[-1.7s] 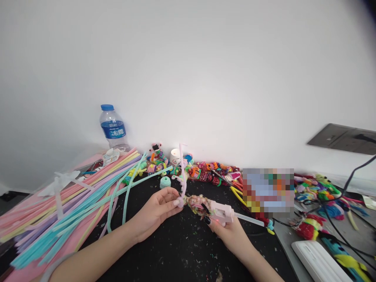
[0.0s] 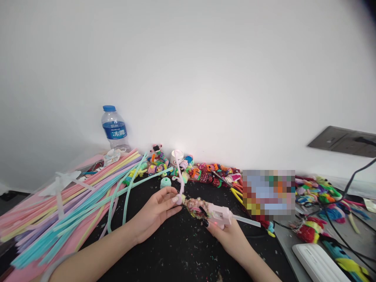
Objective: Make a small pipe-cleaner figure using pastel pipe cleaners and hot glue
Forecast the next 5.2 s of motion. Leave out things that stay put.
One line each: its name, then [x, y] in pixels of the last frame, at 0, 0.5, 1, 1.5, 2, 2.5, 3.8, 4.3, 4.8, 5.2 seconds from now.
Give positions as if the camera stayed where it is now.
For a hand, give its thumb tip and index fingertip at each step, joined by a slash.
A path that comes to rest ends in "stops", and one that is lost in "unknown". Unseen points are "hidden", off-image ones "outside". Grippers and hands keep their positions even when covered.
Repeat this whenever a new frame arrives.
pale pink hot glue gun: [213, 211] [210, 215] [210, 216] [216, 207] [213, 210] [211, 213] [211, 215] [209, 220] [209, 206] [201, 208]
lilac pipe cleaner with coiled yellow end: [182, 188] [181, 187] [176, 181] [182, 189] [182, 188] [180, 187] [179, 187] [177, 184] [181, 189] [194, 209]
left hand: [177, 197]/[177, 194] [178, 197]/[177, 193] [173, 191]/[173, 186] [179, 200]/[179, 196] [179, 199]/[179, 196] [177, 197]/[177, 194] [178, 197]/[178, 195] [176, 195]/[176, 193] [180, 200]/[179, 197] [187, 221]/[189, 220]
right hand: [205, 220]/[200, 216] [205, 224]/[199, 221] [205, 226]/[198, 223] [206, 216]/[202, 208] [204, 218]/[198, 207] [203, 222]/[198, 216] [205, 224]/[204, 214] [206, 226]/[208, 234] [217, 216]/[212, 197] [212, 224]/[206, 204]

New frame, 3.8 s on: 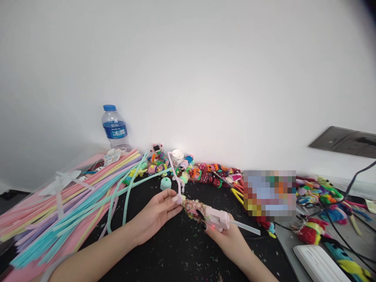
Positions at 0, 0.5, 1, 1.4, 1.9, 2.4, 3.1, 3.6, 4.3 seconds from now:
pale pink hot glue gun: [211, 215] [210, 220] [209, 207] [201, 208] stops
lilac pipe cleaner with coiled yellow end: [179, 187] [177, 184] [181, 189] [194, 209] [198, 224] [193, 222] [183, 222] [182, 223] [200, 227]
left hand: [178, 198]/[178, 196] [176, 195]/[176, 193] [180, 200]/[179, 198] [187, 222]/[189, 220] [189, 225]/[190, 223] [185, 210]/[185, 209] [184, 205]/[184, 206] [184, 205]/[183, 205] [190, 227]/[190, 218]
right hand: [205, 225]/[204, 214] [206, 227]/[208, 234] [217, 216]/[212, 198] [212, 224]/[206, 204] [209, 224]/[207, 232] [206, 233]/[196, 230] [195, 246]/[180, 225] [195, 246]/[179, 220] [206, 221]/[203, 230]

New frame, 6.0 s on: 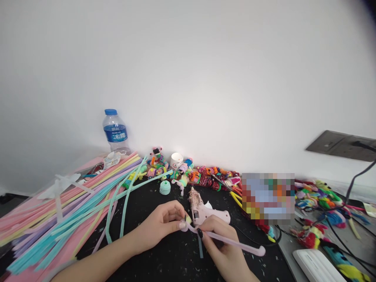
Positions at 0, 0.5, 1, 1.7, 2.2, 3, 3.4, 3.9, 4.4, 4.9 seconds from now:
pale pink hot glue gun: [201, 211] [201, 211] [201, 211] [201, 211] [201, 211] [201, 211] [201, 211] [201, 211] [201, 212] [214, 213]
lilac pipe cleaner with coiled yellow end: [196, 231] [193, 231] [187, 228] [186, 228] [200, 228] [199, 228] [200, 229] [199, 232] [181, 192] [183, 194]
left hand: [188, 225]/[185, 221] [187, 218]/[184, 215] [185, 211]/[182, 210] [184, 210]/[182, 209] [192, 236]/[187, 225] [191, 230]/[188, 224] [192, 232]/[191, 227] [192, 239]/[192, 234] [178, 202]/[177, 199] [181, 205]/[179, 204]
right hand: [202, 230]/[198, 239] [201, 237]/[193, 239] [198, 248]/[183, 230] [194, 246]/[183, 226] [204, 227]/[199, 232] [203, 226]/[200, 233] [203, 225]/[201, 234] [207, 220]/[207, 234] [215, 224]/[206, 204] [205, 221]/[201, 209]

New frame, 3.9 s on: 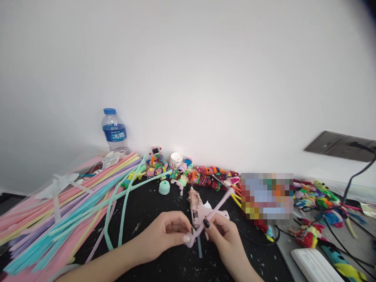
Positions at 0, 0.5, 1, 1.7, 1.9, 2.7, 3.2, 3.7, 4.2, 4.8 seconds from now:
pale pink hot glue gun: [200, 211] [200, 211] [214, 213] [213, 212] [213, 212] [211, 215] [214, 212] [214, 212] [209, 218] [206, 209]
lilac pipe cleaner with coiled yellow end: [198, 232] [181, 192] [183, 194] [182, 193] [181, 192] [180, 191] [182, 193] [182, 194] [179, 191] [180, 191]
left hand: [192, 239]/[191, 233] [178, 202]/[176, 199] [180, 205]/[178, 204] [179, 205]/[177, 203] [178, 203]/[177, 202] [176, 200]/[176, 198] [179, 204]/[177, 202] [179, 205]/[177, 202] [177, 201]/[175, 199] [177, 202]/[176, 200]
right hand: [206, 219]/[206, 233] [214, 223]/[206, 204] [204, 221]/[200, 209] [204, 221]/[201, 211] [203, 220]/[201, 211] [202, 224]/[198, 212] [205, 219]/[199, 207] [205, 220]/[200, 207] [201, 227]/[198, 219] [215, 218]/[208, 203]

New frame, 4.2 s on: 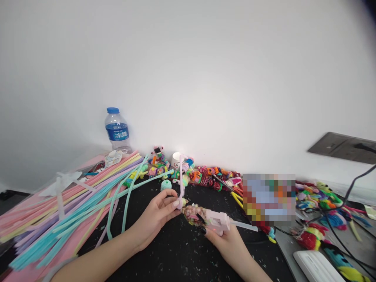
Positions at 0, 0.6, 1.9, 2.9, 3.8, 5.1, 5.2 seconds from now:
pale pink hot glue gun: [211, 218] [208, 209] [203, 218] stops
lilac pipe cleaner with coiled yellow end: [182, 190] [182, 191] [197, 228] [194, 216] [191, 220] stops
left hand: [179, 200]/[178, 198] [180, 201]/[178, 200] [189, 226]/[192, 228] [185, 208]/[184, 207] [184, 205]/[183, 202] stops
right hand: [203, 227]/[200, 219] [217, 218]/[210, 203] [207, 225]/[201, 228] [208, 231]/[196, 218] [202, 239]/[189, 219] [199, 238]/[188, 221] [199, 237]/[188, 221]

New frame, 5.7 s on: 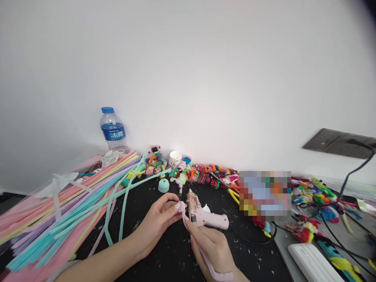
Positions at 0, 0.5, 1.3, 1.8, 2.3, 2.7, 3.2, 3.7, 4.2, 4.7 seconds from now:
lilac pipe cleaner with coiled yellow end: [184, 219] [182, 219] [180, 219] [179, 219] [179, 220] [180, 220] [180, 220] [183, 219] [195, 224] [197, 225]
left hand: [180, 204]/[179, 201] [180, 205]/[179, 202] [182, 206]/[180, 204] [183, 207]/[182, 206] [184, 208]/[183, 208] [184, 208]/[183, 207] [185, 208]/[184, 208] [184, 208]/[184, 207] [188, 214]/[184, 213] [188, 229]/[188, 220]
right hand: [195, 234]/[183, 219] [191, 239]/[180, 220] [187, 241]/[177, 220] [187, 241]/[177, 220] [186, 241]/[177, 220] [187, 240]/[178, 220] [187, 240]/[178, 220] [192, 239]/[181, 220] [200, 226]/[195, 228] [202, 225]/[197, 231]

